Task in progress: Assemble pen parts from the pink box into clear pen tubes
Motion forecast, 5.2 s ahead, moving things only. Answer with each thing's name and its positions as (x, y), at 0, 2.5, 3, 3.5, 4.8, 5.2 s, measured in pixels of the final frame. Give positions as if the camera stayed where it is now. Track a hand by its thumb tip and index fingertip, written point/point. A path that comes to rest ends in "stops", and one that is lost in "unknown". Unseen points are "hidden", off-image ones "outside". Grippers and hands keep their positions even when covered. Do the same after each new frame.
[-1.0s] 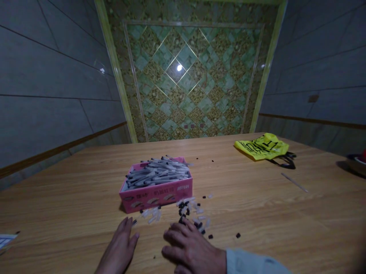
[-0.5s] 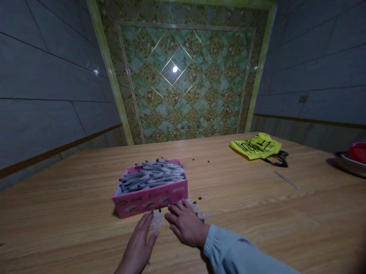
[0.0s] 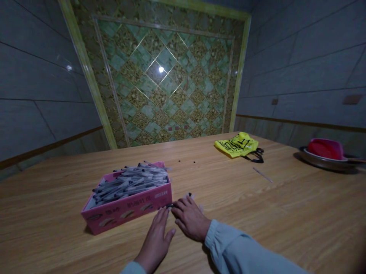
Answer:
pink cardboard box: (129, 202) (133, 198) (135, 196) (133, 176) (127, 175) (127, 174)
pile of gray pens: (130, 183) (133, 183) (134, 182) (133, 168) (128, 184) (129, 193)
pile of small black and clear pen caps: (189, 204) hidden hidden hidden (157, 181) (157, 181)
left hand: (171, 228)/(170, 209) (100, 210)/(104, 211) (104, 207)/(102, 208) unknown
right hand: (176, 222)/(172, 213) (163, 169)/(167, 175) (160, 173)/(163, 176) (155, 161)/(157, 159) (161, 167)/(161, 161) (161, 171)/(159, 164)

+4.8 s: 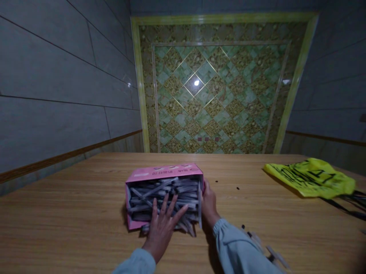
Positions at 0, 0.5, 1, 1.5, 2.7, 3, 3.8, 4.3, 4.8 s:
pink cardboard box: (165, 190) (164, 189) (163, 190) (163, 194) (169, 207) (168, 206) (167, 199) (166, 201) hidden
pile of gray pens: (164, 202) (164, 216) (165, 217) (160, 229) (171, 252) (171, 256) (170, 256) (172, 257) (171, 259)
left hand: (176, 222)/(187, 205) (176, 229)/(189, 209) (168, 233)/(190, 214) (163, 253)/(184, 232) outside/(188, 234) outside/(185, 240) outside/(193, 256) outside/(193, 262) outside/(191, 262)
right hand: (200, 188)/(200, 179) (200, 193)/(197, 182) (199, 176)/(196, 182) (187, 176)/(188, 174) (200, 200)/(197, 196) (201, 197)/(198, 193) (202, 190)/(197, 185) (203, 189)/(198, 185) unknown

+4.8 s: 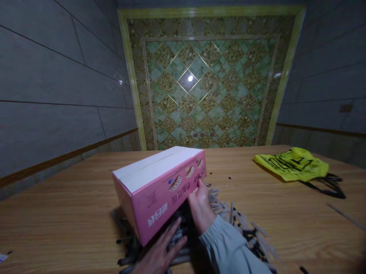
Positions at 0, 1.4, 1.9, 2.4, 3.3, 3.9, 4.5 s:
pink cardboard box: hidden (300, 205) (305, 218) stops
pile of gray pens: (172, 237) (169, 223) stops
clear pen tube: hidden hidden hidden hidden hidden (186, 269) (155, 260)

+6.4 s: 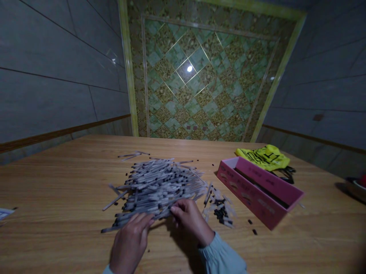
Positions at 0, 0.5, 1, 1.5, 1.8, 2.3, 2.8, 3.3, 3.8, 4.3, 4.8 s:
clear pen tube: (156, 217) (160, 218) (166, 230) (154, 241) (151, 223) (145, 218) (143, 220) (143, 219) (143, 222) (141, 217) (151, 217)
left hand: (150, 222)/(156, 217) (155, 224)/(160, 220) (164, 226)/(164, 244) (162, 225)/(162, 227) (156, 219)/(155, 214) (148, 213)/(146, 207) (147, 215)/(145, 213) (145, 214)/(143, 212) (143, 216)/(142, 212) (142, 212)/(139, 212) (157, 218)/(156, 213)
right hand: (172, 210)/(173, 216) (175, 214)/(177, 215) (183, 216)/(179, 218) (214, 196)/(211, 195) (199, 199)/(198, 202) (156, 222)/(152, 244) (151, 232)/(156, 247) (151, 235)/(155, 244) (152, 248)/(152, 261) (158, 226)/(160, 229) (166, 212)/(167, 213)

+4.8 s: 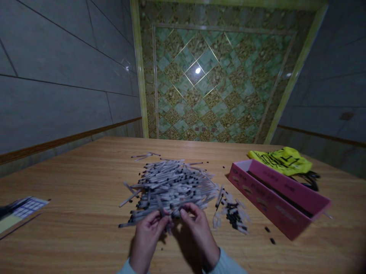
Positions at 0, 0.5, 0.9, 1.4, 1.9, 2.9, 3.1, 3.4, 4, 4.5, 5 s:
clear pen tube: (165, 216) (166, 218) (153, 222) (127, 227) (102, 231) (94, 239) stops
thin ink refill: hidden hidden (188, 218) (224, 203) (219, 220) hidden hidden hidden (217, 228) stops
left hand: (170, 217)/(169, 212) (168, 224)/(171, 216) (161, 220)/(168, 215) unknown
right hand: (179, 212)/(179, 213) (185, 209)/(186, 223) (192, 212)/(198, 218) (231, 198)/(230, 202) (228, 226)/(227, 222) (203, 211)/(198, 209) (190, 215)/(182, 211) (189, 210)/(183, 208) (193, 218)/(194, 215) (188, 223)/(181, 243) (180, 233)/(179, 251)

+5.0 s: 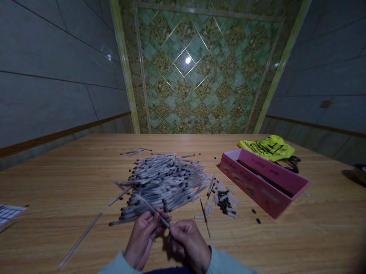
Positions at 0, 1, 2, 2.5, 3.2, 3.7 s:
clear pen tube: (154, 212) (154, 212) (154, 212) (156, 217) (157, 210) (168, 211)
left hand: (161, 214)/(161, 213) (162, 213)/(161, 213) (161, 213)/(158, 212) (159, 211)/(157, 213) (161, 210)/(162, 206) (163, 221)/(168, 213)
right hand: (171, 225)/(171, 241) (169, 228)/(173, 233) (167, 231)/(172, 236) (173, 235)/(172, 242) (218, 197)/(216, 194) (186, 209)/(185, 201)

